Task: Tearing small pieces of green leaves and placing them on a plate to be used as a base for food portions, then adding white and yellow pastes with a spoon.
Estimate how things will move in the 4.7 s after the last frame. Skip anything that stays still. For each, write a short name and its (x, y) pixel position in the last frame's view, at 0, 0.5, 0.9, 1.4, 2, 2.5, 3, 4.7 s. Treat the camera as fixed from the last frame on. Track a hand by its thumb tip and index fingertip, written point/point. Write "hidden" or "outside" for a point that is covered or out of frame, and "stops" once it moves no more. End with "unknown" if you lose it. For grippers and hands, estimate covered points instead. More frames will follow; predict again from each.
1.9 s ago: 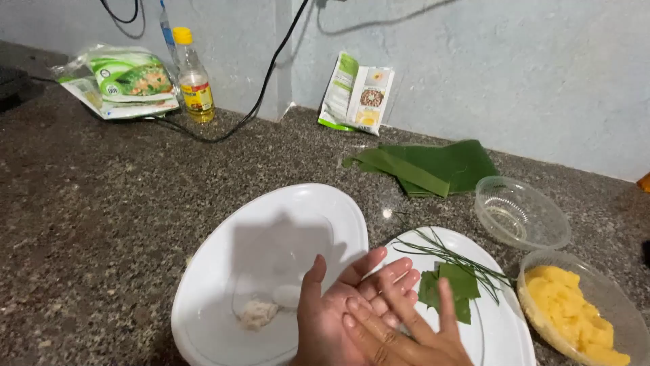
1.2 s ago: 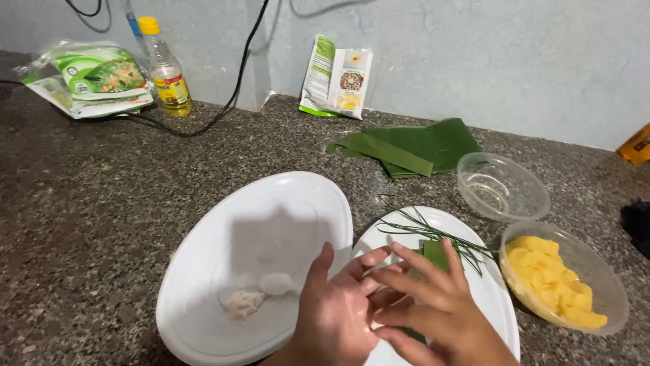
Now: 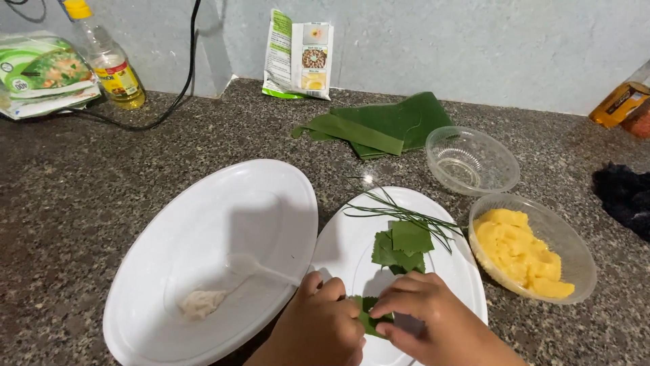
small green leaf square: (372, 317) (373, 318) (375, 321) (376, 317) (380, 306) (380, 259) (241, 229) (375, 295)
small piece of white dough: (372, 312) (373, 314) (374, 315) (373, 312) (377, 302) (381, 256) (242, 223) (379, 303)
white plastic spoon: (270, 273) (270, 273) (270, 273) (270, 273) (270, 273) (270, 273) (270, 273) (476, 272)
left hand: (346, 331)/(340, 338) (339, 344)/(336, 343) (353, 333)/(343, 336) (348, 329)/(349, 332) (374, 333)/(358, 314) (349, 270)/(356, 240) (230, 222)/(235, 206) (368, 296)/(385, 283)
right hand: (374, 330)/(373, 319) (394, 325)/(383, 303) (400, 328)/(388, 316) (385, 317)/(377, 278) (392, 297)/(392, 277) (400, 264)/(418, 261) (316, 231)/(311, 237) (495, 258)/(476, 273)

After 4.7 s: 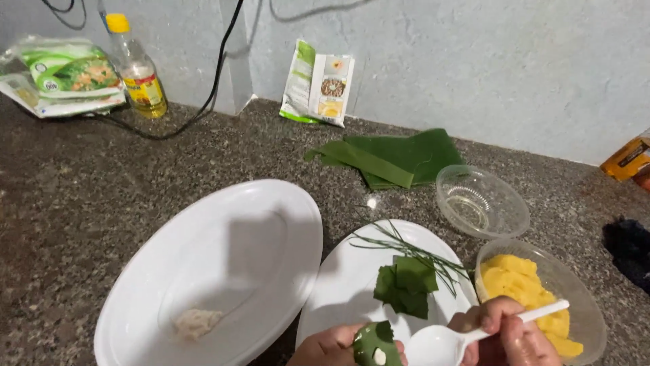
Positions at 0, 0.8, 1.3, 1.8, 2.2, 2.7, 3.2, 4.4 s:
small green leaf square: (376, 346) (380, 348) (384, 362) (385, 363) (385, 361) (386, 362) (384, 361) outside
white plastic spoon: (485, 331) (476, 335) (465, 341) (472, 342) (488, 349) (493, 352) (475, 361) outside
left hand: (369, 348)/(387, 332) (365, 363)/(389, 328) outside/(399, 340) outside/(401, 339) (365, 364)/(395, 337) outside/(397, 337) outside/(401, 339) outside/(396, 357)
right hand: (510, 322)/(487, 335) (443, 338)/(465, 333) (427, 339)/(446, 340) (429, 337)/(448, 342) (440, 342)/(457, 343) (442, 345)/(455, 348) (428, 357)/(440, 360) outside

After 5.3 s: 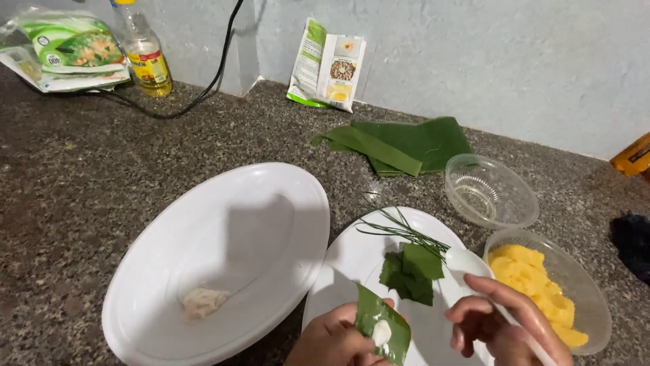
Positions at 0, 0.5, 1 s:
small green leaf square: (382, 326) (389, 339) (390, 343)
small piece of white dough: (381, 332) (388, 349) (389, 356)
white plastic spoon: (499, 310) (509, 337) (500, 327)
left hand: (377, 345)/(397, 308) (381, 357)/(406, 327) (395, 353)/(414, 346)
right hand: (518, 331)/(473, 284) (474, 332)/(460, 331) (479, 332)/(463, 326)

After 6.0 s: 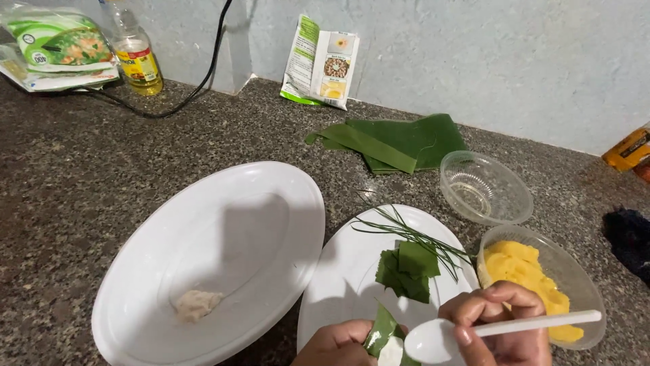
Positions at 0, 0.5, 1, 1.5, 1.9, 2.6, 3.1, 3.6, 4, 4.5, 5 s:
small green leaf square: hidden hidden hidden (377, 326) (376, 325) (380, 333) (379, 332) (373, 321) (357, 303) stops
small piece of white dough: hidden hidden hidden (384, 335) (374, 331) (379, 342) (378, 339) (370, 323) (357, 304) (363, 312) (360, 309)
white plastic spoon: (498, 328) (486, 324) (475, 338) (422, 357) (467, 334) (466, 339) (465, 338) (496, 319) (423, 341) (423, 353) (418, 355)
right hand: (455, 330)/(484, 297) (444, 331)/(464, 295) (433, 342)/(450, 308) outside/(428, 351) (475, 352)/(465, 329) (460, 340)/(445, 331) (463, 332)/(438, 326) (516, 359)/(477, 307) outside/(426, 337) (422, 339)/(409, 347) (417, 345)/(402, 352)

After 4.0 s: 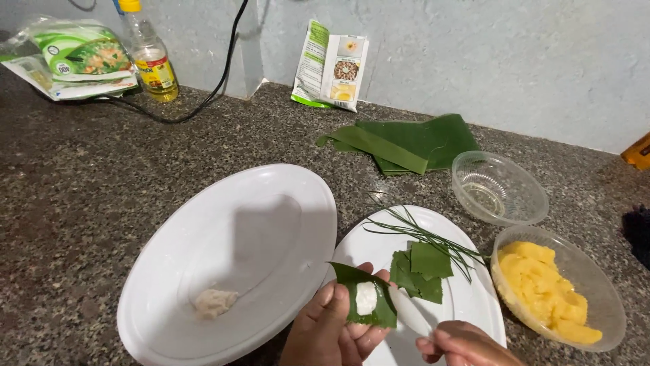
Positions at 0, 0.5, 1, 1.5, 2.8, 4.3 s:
small green leaf square: (366, 297) (369, 304) (366, 300) (363, 302) outside (371, 303)
white plastic spoon: (432, 336) (433, 350) (428, 351) (419, 352) (475, 348) (477, 324)
left hand: (341, 283)/(368, 271) (350, 290)/(379, 277) (345, 290)/(374, 275) (343, 293)/(370, 277) (399, 348)/outside (355, 305)/(382, 291)
right hand: outside/(435, 332) (432, 336)/(419, 344) (426, 341)/(412, 349) (419, 358)/(412, 351) (476, 352)/outside (482, 336)/(458, 331)

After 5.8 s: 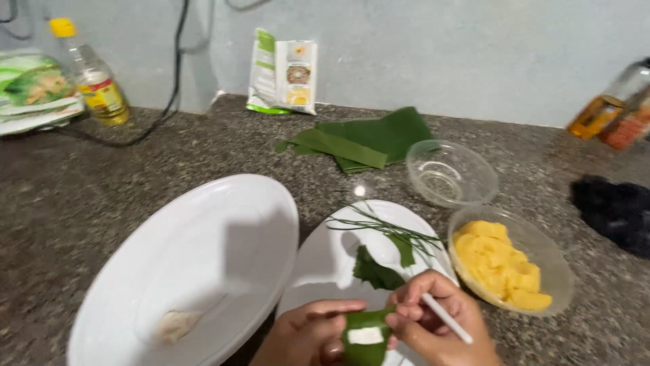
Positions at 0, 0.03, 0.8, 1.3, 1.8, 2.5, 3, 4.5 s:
small green leaf square: (366, 337) (364, 335) (344, 324) (338, 323) (340, 324) (343, 326) hidden (345, 333)
small piece of white dough: (365, 336) (363, 333) (340, 328) (335, 329) (337, 330) (341, 333) hidden (341, 327)
white plastic spoon: (418, 289) (418, 289) (596, 249) (585, 237) (567, 237) (565, 236) (570, 237) (416, 303)
left hand: (345, 318)/(367, 310) (343, 318)/(364, 306) (322, 324)/(341, 300) (318, 319)/(335, 302) unknown
right hand: (384, 320)/(407, 310) (382, 320)/(405, 310) (612, 233)/(584, 242) (590, 233)/(624, 214) (570, 232)/(598, 212) (571, 228)/(597, 214) (598, 229)/(614, 221) (449, 299)/(461, 306)

